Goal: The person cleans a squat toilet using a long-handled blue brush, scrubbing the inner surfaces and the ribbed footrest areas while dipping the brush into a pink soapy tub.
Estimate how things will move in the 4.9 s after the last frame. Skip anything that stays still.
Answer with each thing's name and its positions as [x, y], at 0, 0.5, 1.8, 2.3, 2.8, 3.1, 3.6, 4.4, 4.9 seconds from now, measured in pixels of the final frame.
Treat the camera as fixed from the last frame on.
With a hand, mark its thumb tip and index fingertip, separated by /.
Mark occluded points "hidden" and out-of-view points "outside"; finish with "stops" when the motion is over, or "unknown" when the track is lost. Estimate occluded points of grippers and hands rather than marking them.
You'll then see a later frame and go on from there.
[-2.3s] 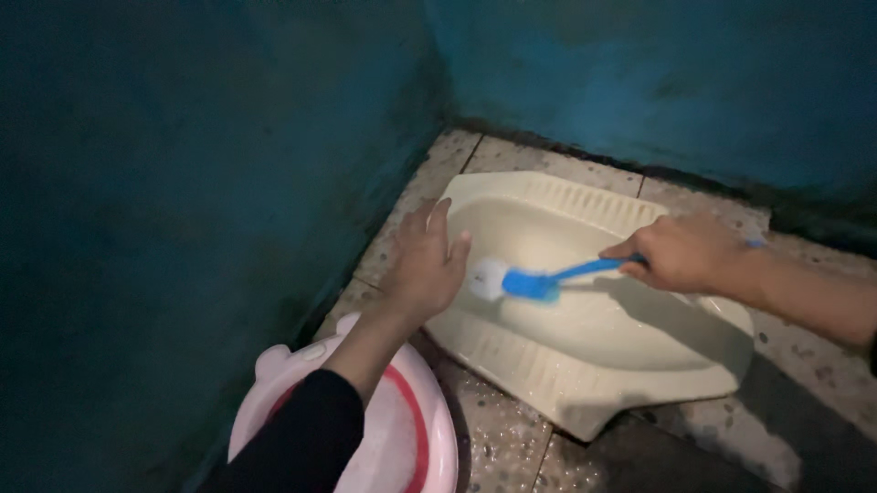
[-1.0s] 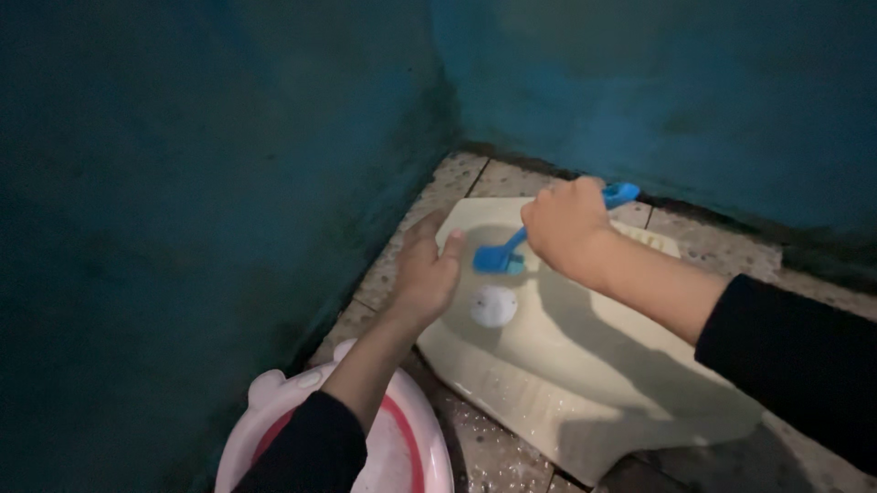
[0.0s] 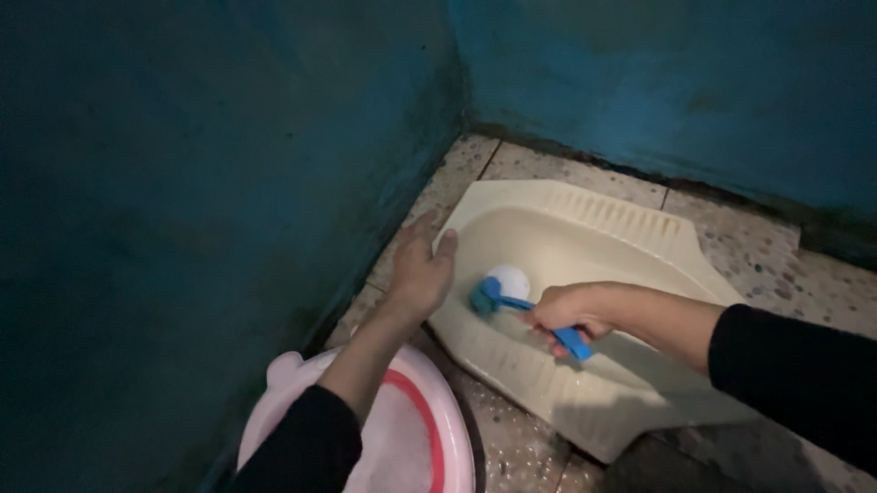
long-handled blue toilet brush: [525, 305] [515, 297] [494, 325] [504, 321] [567, 244] [525, 217] [531, 220] [668, 219] [678, 214]
left hand: [451, 234]/[432, 210] [439, 237]/[421, 215] [441, 242]/[425, 222] [456, 243]/[440, 218] [459, 235]/[440, 212] [450, 230]/[432, 205] [450, 232]/[429, 209] [485, 227]/[466, 195] [540, 139]/[515, 123]
right hand: [524, 320]/[536, 332] [535, 322]/[539, 327] [493, 365]/[490, 366] [507, 363]/[511, 369] [585, 217]/[590, 216] [544, 207]/[553, 208] [553, 206]/[559, 208] [682, 185]/[691, 189] [704, 232]/[701, 224]

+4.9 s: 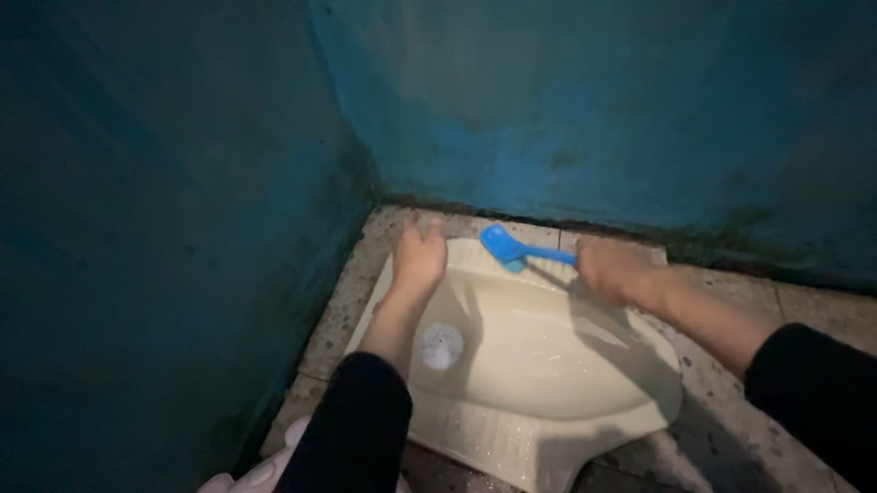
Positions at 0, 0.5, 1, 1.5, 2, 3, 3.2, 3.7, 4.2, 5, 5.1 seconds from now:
long-handled blue toilet brush: [563, 257] [501, 265] [497, 255] [568, 267] [596, 282] [595, 267] [588, 279] [591, 281] [574, 276] [565, 262] [567, 253]
left hand: [435, 215]/[412, 203] [440, 223]/[421, 213] [435, 230]/[414, 215] [493, 225]/[473, 203] [521, 228]/[502, 203] [544, 231]/[524, 205] stops
right hand: [586, 270]/[584, 262] [541, 297]/[516, 262] [530, 288]/[508, 254] [578, 293]/[576, 260] [611, 305]/[614, 300] [606, 303]/[607, 271] [596, 328]/[602, 286] [603, 332]/[605, 288] [582, 328]/[587, 284] [575, 309]/[577, 268] [580, 293]/[582, 256]

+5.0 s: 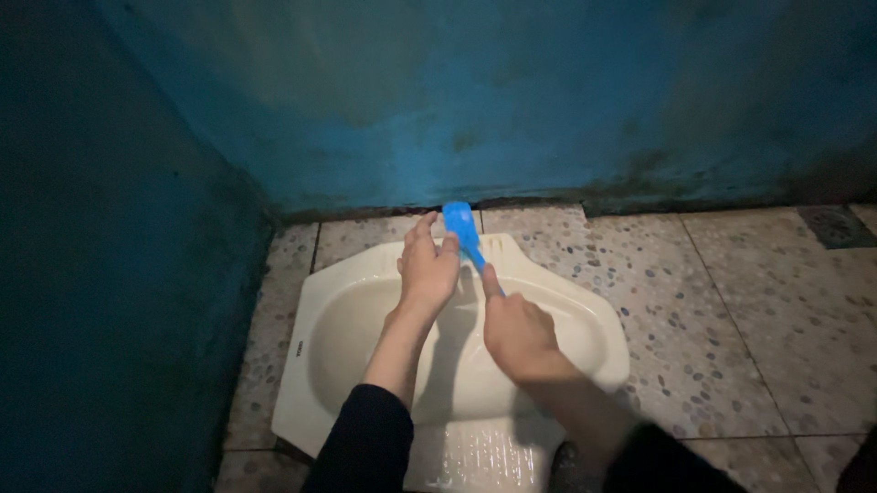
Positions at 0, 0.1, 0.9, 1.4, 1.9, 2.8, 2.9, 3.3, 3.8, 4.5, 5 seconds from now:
long-handled blue toilet brush: [480, 263] [480, 253] [479, 271] [464, 258] [455, 256] [451, 258] [449, 247] [459, 278] [451, 280] [443, 281] [500, 240]
left hand: [449, 236]/[429, 213] [451, 234]/[430, 212] [436, 237]/[416, 215] [432, 234]/[413, 213] [424, 237]/[406, 218] [414, 246]/[394, 222] [414, 245]/[395, 222] [409, 241]/[389, 220] [407, 235]/[385, 215] [404, 246]/[385, 225] [389, 261]/[362, 236]
right hand: [499, 310]/[493, 267] [501, 292]/[495, 252] [505, 321]/[494, 275] [492, 302]/[478, 260] [480, 302]/[468, 259] [476, 311]/[467, 265] [470, 292]/[462, 248] [486, 334]/[472, 283] [484, 337]/[465, 286] [480, 327]/[459, 280] [530, 240]/[497, 228]

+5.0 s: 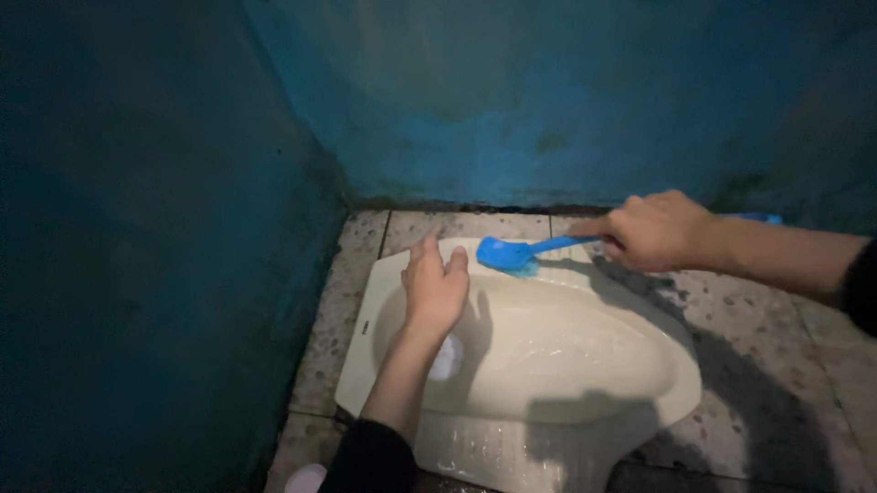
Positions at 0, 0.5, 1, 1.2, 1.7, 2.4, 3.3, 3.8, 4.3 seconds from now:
long-handled blue toilet brush: [575, 240] [540, 237] [494, 255] [499, 264] [540, 229] [556, 224] [528, 219] [531, 252] [546, 221]
left hand: [459, 248]/[435, 221] [438, 258]/[418, 232] [452, 246]/[435, 225] [455, 248]/[435, 227] [456, 252]/[438, 228] [459, 250]/[440, 222] [442, 255]/[428, 234] stops
right hand: [609, 243]/[573, 228] [564, 243]/[542, 235] [515, 249]/[500, 237] [518, 274]/[497, 261] [558, 231]/[546, 214] [573, 240]/[562, 226] [547, 224]/[531, 213] [558, 256]/[539, 246] [574, 222]/[550, 211]

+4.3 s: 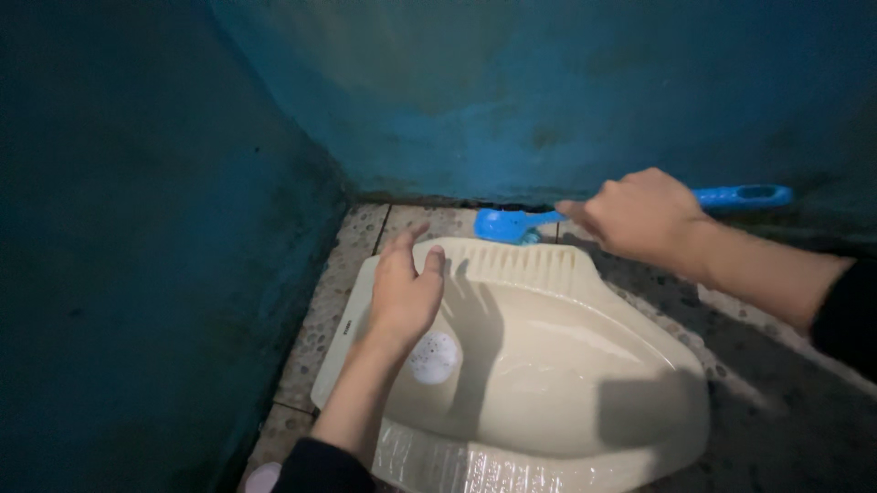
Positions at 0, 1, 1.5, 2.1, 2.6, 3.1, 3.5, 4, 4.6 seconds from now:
long-handled blue toilet brush: [552, 216] [547, 216] [543, 229] [547, 246] [566, 222] [569, 220] [559, 243] [558, 228] [586, 250]
left hand: [435, 250]/[422, 221] [443, 249]/[430, 223] [442, 250]/[427, 220] [441, 248]/[426, 220] [440, 248]/[426, 219] [442, 248]/[429, 219] [446, 248]/[433, 219] [451, 252]/[439, 223] [458, 252]/[444, 225]
right hand: [583, 218]/[558, 205] [561, 225]/[567, 216] [559, 241]/[550, 231] [568, 241]/[552, 230] [590, 232]/[580, 218] [592, 234]/[579, 224] [578, 243]/[569, 231] [588, 223]/[581, 216] [603, 248]/[593, 235]

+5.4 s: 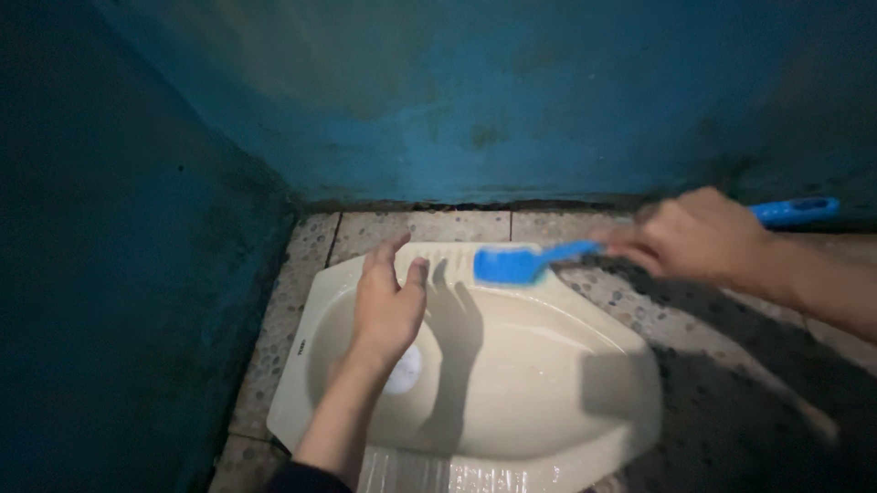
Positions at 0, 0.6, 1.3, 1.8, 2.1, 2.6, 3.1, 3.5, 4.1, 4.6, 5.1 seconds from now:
long-handled blue toilet brush: [586, 248] [572, 254] [562, 229] [562, 239] [562, 223] [552, 239] [548, 251] [541, 230] [538, 230] [529, 230] [528, 235]
right hand: [624, 252]/[605, 229] [601, 256]/[575, 233] [588, 245]/[572, 225] [590, 257]/[568, 238] [583, 243]/[560, 222] [577, 258]/[550, 237] [570, 260]/[550, 241] [561, 244]/[547, 226] [563, 238]/[549, 217] [548, 248]/[535, 232] [552, 251]/[525, 233]

